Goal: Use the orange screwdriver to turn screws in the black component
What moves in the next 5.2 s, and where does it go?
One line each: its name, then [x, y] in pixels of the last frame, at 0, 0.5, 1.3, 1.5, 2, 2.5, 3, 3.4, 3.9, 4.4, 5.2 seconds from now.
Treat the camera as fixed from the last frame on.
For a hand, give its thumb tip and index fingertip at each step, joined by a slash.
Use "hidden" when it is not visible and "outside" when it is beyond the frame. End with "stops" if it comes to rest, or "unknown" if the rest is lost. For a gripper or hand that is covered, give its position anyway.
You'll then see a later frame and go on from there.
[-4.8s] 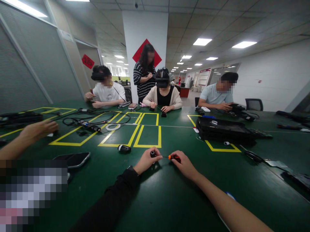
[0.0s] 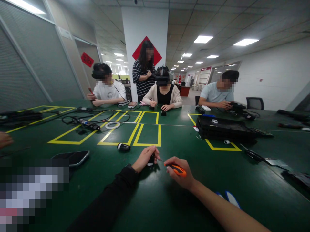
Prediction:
orange and black screwdriver: [171, 167] [171, 167] [171, 167] [171, 167] [172, 167] [171, 167] [171, 167] [171, 162] [171, 157] stops
left hand: [156, 146]/[159, 153] [156, 146]/[159, 153] [156, 146]/[159, 154] [156, 146]/[159, 154] [156, 146]/[159, 154] [156, 146]/[159, 154] [156, 147]/[159, 154] [159, 149]/[158, 153] [160, 153]/[156, 154] [161, 155]/[158, 154] [162, 156]/[159, 155]
right hand: [169, 169]/[166, 166] [169, 169]/[166, 166] [169, 170]/[166, 166] [169, 169]/[166, 166] [169, 170]/[166, 166] [169, 170]/[166, 166] [169, 170]/[166, 166] [173, 164]/[167, 162] [173, 159]/[171, 157] stops

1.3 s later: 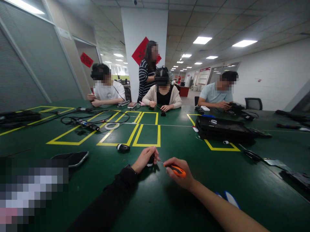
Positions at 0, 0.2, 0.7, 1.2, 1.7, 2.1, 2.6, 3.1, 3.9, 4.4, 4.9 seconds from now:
orange and black screwdriver: [170, 168] [171, 168] [171, 167] [171, 167] [171, 167] [171, 162] [170, 157] stops
small black component with white end: [151, 160] [151, 160] [151, 160] [151, 160] [151, 159] [151, 155] [151, 153] stops
left hand: [156, 147]/[158, 154] [156, 147]/[158, 154] [156, 147]/[158, 154] [156, 147]/[158, 154] [156, 147]/[158, 154] [158, 150]/[157, 153] [160, 153]/[156, 154] stops
right hand: [168, 170]/[165, 167] [168, 170]/[166, 167] [169, 170]/[166, 166] [168, 170]/[165, 167] [168, 170]/[165, 167] [172, 165]/[167, 162] [172, 160]/[171, 157] [173, 157]/[169, 157] [173, 160]/[170, 157] [173, 156]/[170, 158] [174, 154]/[170, 157]

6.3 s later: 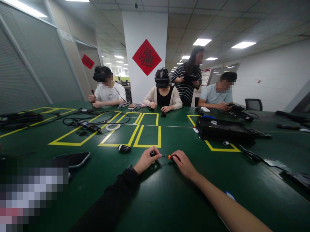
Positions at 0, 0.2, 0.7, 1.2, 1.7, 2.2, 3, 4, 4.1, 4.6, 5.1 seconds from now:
left hand: [162, 155]/[160, 155] [162, 155]/[159, 155] [162, 155]/[159, 156] [162, 156]/[159, 155] [161, 157]/[159, 156] [161, 157]/[160, 156] [161, 157]/[160, 155] [161, 158]/[160, 155] [162, 158]/[160, 156] [163, 160]/[163, 154] [163, 161]/[163, 153]

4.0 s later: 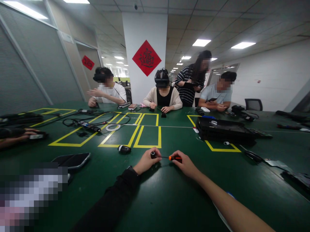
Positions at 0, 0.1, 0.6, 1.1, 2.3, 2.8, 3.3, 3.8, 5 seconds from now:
orange and black screwdriver: [172, 158] [172, 159] [173, 159] [173, 158] [171, 157] [170, 154] [173, 159] [172, 163] [173, 164]
right hand: [173, 160]/[171, 158] [173, 160]/[171, 157] [173, 161]/[171, 158] [173, 160]/[171, 159] [172, 159]/[169, 156] [171, 156]/[169, 154] [173, 161]/[173, 159] [171, 168]/[166, 164] [171, 166]/[170, 162]

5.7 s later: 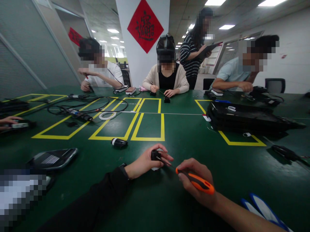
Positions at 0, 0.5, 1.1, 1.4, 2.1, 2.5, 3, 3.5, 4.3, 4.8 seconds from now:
orange and black screwdriver: [185, 175] [185, 175] [186, 175] [186, 176] [186, 176] [186, 175] [186, 169] [183, 165] [182, 169] [181, 168]
left hand: [165, 166]/[166, 152] [165, 167]/[167, 153] [165, 167]/[167, 152] [165, 166]/[167, 153] [164, 167]/[166, 153] [166, 166]/[166, 153] [166, 163]/[166, 153] [162, 154]/[165, 153] [159, 145]/[163, 151] [159, 145]/[164, 151]
right hand: [182, 177]/[180, 171] [182, 178]/[180, 172] [183, 178]/[181, 172] [182, 178]/[180, 172] [182, 178]/[181, 173] [182, 176]/[180, 172] [184, 170]/[182, 168] [181, 168]/[180, 165] [180, 170]/[178, 166] [180, 171]/[178, 166]

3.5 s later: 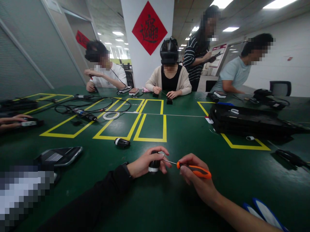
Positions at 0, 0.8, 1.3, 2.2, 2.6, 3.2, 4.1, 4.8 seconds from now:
orange and black screwdriver: [185, 167] [184, 170] [183, 169] [183, 170] [182, 156] [181, 158] stops
small black component with white end: [155, 162] [154, 160] [154, 161] [154, 161] [154, 153] stops
left hand: [164, 155]/[167, 154] [161, 146]/[166, 152] [161, 146]/[166, 153] [161, 147]/[165, 153] [166, 155]/[162, 153] [167, 161]/[167, 156] stops
right hand: [183, 169]/[182, 166] [182, 172]/[180, 168] [182, 172]/[180, 167] [180, 171]/[178, 167] [191, 155]/[179, 154] [184, 161]/[178, 156] [184, 161]/[180, 157] [185, 159]/[179, 159]

